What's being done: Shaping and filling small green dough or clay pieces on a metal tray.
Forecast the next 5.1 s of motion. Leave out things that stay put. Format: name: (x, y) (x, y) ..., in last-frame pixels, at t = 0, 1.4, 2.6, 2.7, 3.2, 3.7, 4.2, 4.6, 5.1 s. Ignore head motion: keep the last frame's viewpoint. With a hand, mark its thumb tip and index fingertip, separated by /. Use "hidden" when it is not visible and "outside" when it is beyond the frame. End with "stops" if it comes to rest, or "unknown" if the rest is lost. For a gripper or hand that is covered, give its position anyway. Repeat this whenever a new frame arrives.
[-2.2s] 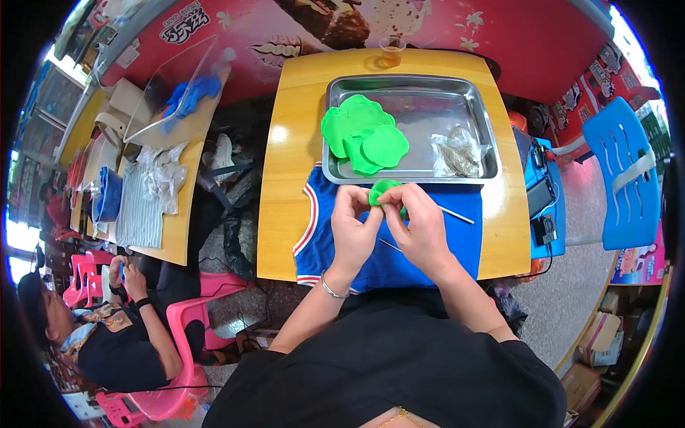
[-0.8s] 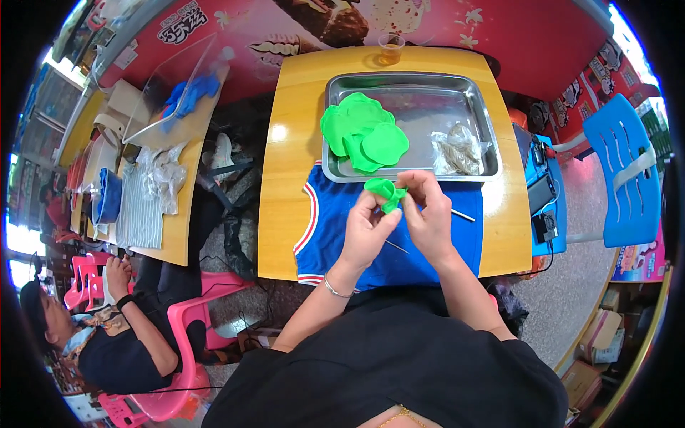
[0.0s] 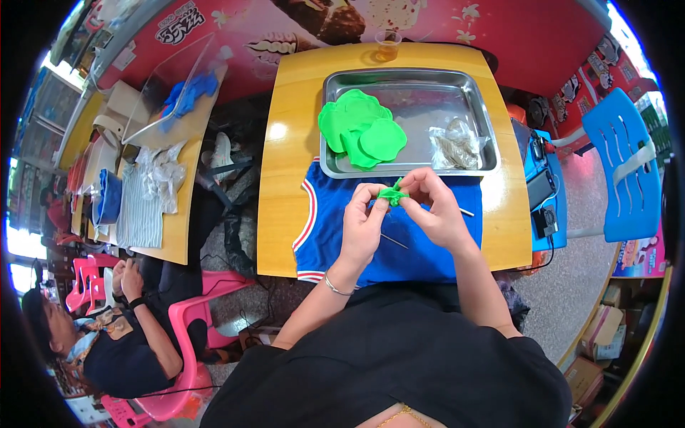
green leaf-shaped pouch: (393, 195) (399, 204) (398, 209) (404, 208) (402, 233) (396, 225) (403, 207) (430, 192) (410, 205)
left hand: (391, 193)/(394, 192) (403, 214)/(402, 212) (399, 210)/(407, 206) (401, 208)/(410, 203) (402, 241)/(410, 237) (399, 228)/(406, 219) (398, 204)/(389, 196) (384, 203)/(389, 199) (403, 200)/(403, 192)
right hand: (404, 199)/(407, 185) (411, 194)/(410, 177) (417, 188)/(419, 180) (414, 195)/(415, 185) (409, 208)/(413, 202) (410, 214)/(412, 202) (412, 212)/(421, 202) (443, 193)/(447, 187) (424, 210)/(423, 206)

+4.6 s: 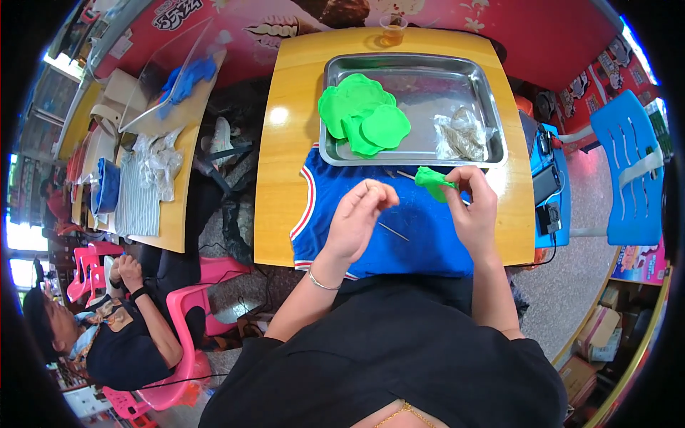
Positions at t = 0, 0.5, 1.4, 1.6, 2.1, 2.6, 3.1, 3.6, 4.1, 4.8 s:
green leaf-shaped pouch: (433, 183) (412, 196) (416, 182) (403, 183) (396, 185) (394, 196) (395, 197) (399, 206) (404, 210) (403, 212)
left hand: (385, 193)/(391, 189) (405, 191)/(406, 182) (414, 187)/(415, 183) (391, 178)/(400, 174) (387, 177)/(390, 175) (385, 179)/(387, 176) (390, 184)/(388, 184) (395, 188)/(396, 190) (413, 205)/(408, 195) (400, 193)/(410, 181)
right hand: (448, 185)/(453, 179) (427, 203)/(426, 198) (410, 211)/(417, 184) (425, 197)/(435, 173) (417, 196)/(422, 191) (411, 210)/(415, 202) (406, 211)/(414, 207) (411, 219)/(414, 214) (400, 235)/(403, 217) (392, 245)/(396, 230)

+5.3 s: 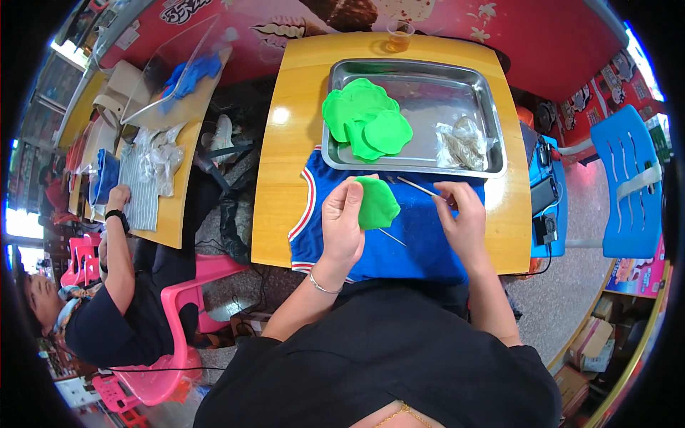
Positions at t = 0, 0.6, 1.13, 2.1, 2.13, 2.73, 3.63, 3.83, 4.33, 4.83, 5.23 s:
green leaf-shaped pouch: (376, 203) (374, 198) (376, 197) (390, 201) (392, 203) (396, 214) (391, 210) (385, 211) (398, 234) (409, 238) (405, 229)
wooden stick: (435, 195) (436, 190) (433, 219) (419, 214) (419, 216) hidden hidden (407, 226) hidden hidden hidden
left hand: (355, 181)/(374, 179) (354, 183)/(367, 172) (353, 180)/(369, 172) (360, 187)/(375, 171) (367, 189)/(379, 174) (399, 202)/(397, 202) (404, 197)/(405, 196) (398, 196)/(398, 190) (386, 201)/(410, 193) (396, 227)/(401, 216) (391, 228)/(393, 210)
right hand: (442, 197)/(443, 185) (451, 198)/(448, 190) (447, 211)/(443, 214) (425, 216)/(420, 225) (424, 216)/(421, 221) (420, 223)/(422, 220) (405, 226)/(412, 224) (413, 224)/(417, 221) (413, 231)/(400, 237) (420, 237)/(416, 245) (424, 236)/(419, 240)

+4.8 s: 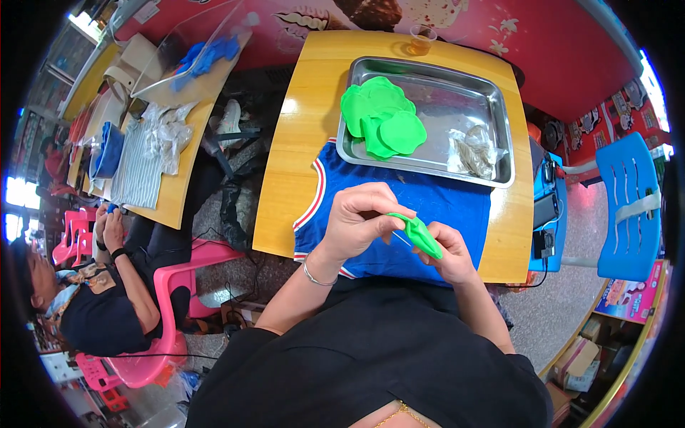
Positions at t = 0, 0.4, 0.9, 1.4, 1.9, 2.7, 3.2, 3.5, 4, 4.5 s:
green leaf-shaped pouch: (420, 235) (417, 226) (420, 221) (419, 223) (420, 231) (418, 224) (414, 216) (409, 203) stops
left hand: (408, 224)/(414, 213) (404, 224)/(406, 207) (414, 213)/(418, 204) (424, 204)/(424, 196) (424, 224)/(425, 209) (422, 218)/(423, 204) (413, 204)/(413, 198) (398, 187)/(403, 185) (395, 181)/(403, 178) (397, 177)/(402, 170)
right hand: (427, 237)/(422, 244) (431, 236)/(425, 240) (434, 225)/(427, 225) (433, 227)/(428, 232) (436, 231)/(433, 235) (432, 232)/(430, 237) (433, 224)/(428, 229) (437, 218)/(431, 222) (434, 218)/(429, 219) (439, 214)/(432, 214)

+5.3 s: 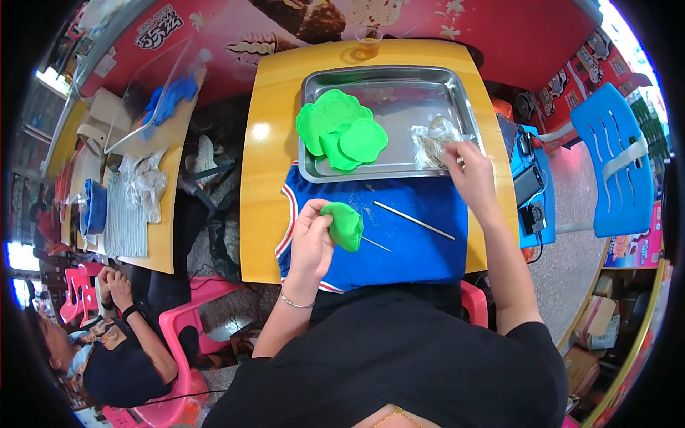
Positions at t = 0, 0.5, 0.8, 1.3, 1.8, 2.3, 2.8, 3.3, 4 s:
green leaf-shaped pouch: (344, 226) (333, 253) (381, 243) (378, 254) (373, 263) (385, 266) (382, 264) (377, 260) (372, 257)
clear plastic bag of dried filling: (437, 149) (435, 134) (410, 188) (387, 199) (425, 179) (409, 213) (397, 219) (395, 215) (391, 216)
left hand: (333, 211)/(332, 203) (341, 206)/(350, 216) (408, 210)/(399, 178) (395, 209)/(394, 189) (401, 236)/(400, 200) (409, 224)/(413, 198) (394, 216)/(401, 210) (388, 212)/(393, 211) (373, 204)/(380, 197)
right hand: (450, 156)/(450, 147) (448, 131)/(451, 125) (420, 165)/(419, 156) (406, 187)/(400, 175) (440, 159)/(438, 154) (430, 180)/(421, 176) (402, 225)/(401, 213) (400, 208)/(403, 203) (395, 204)/(393, 205)

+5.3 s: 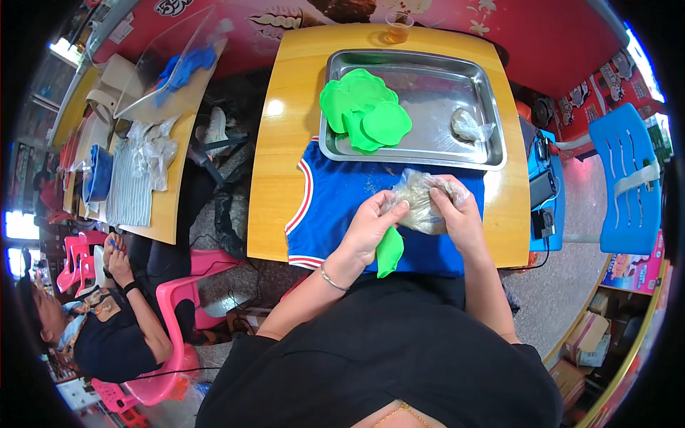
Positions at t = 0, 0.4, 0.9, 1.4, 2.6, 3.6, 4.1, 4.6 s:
green leaf-shaped pouch: (389, 253) (381, 254) (380, 222) (377, 210) (386, 210) (398, 220) (397, 222) (395, 214)
left hand: (408, 197)/(405, 197) (405, 202)/(401, 196) (378, 183)/(388, 180) (367, 173)/(371, 180) (381, 187)/(374, 192) (410, 196)/(412, 202) (406, 200)/(406, 205) (407, 205)/(412, 205)
right hand: (435, 187)/(430, 184) (438, 201)/(432, 186) (431, 198)/(423, 187) (425, 217)/(424, 206) (430, 213)/(426, 201) (418, 221)/(417, 211) (416, 215)/(414, 211) (414, 215)/(417, 210)

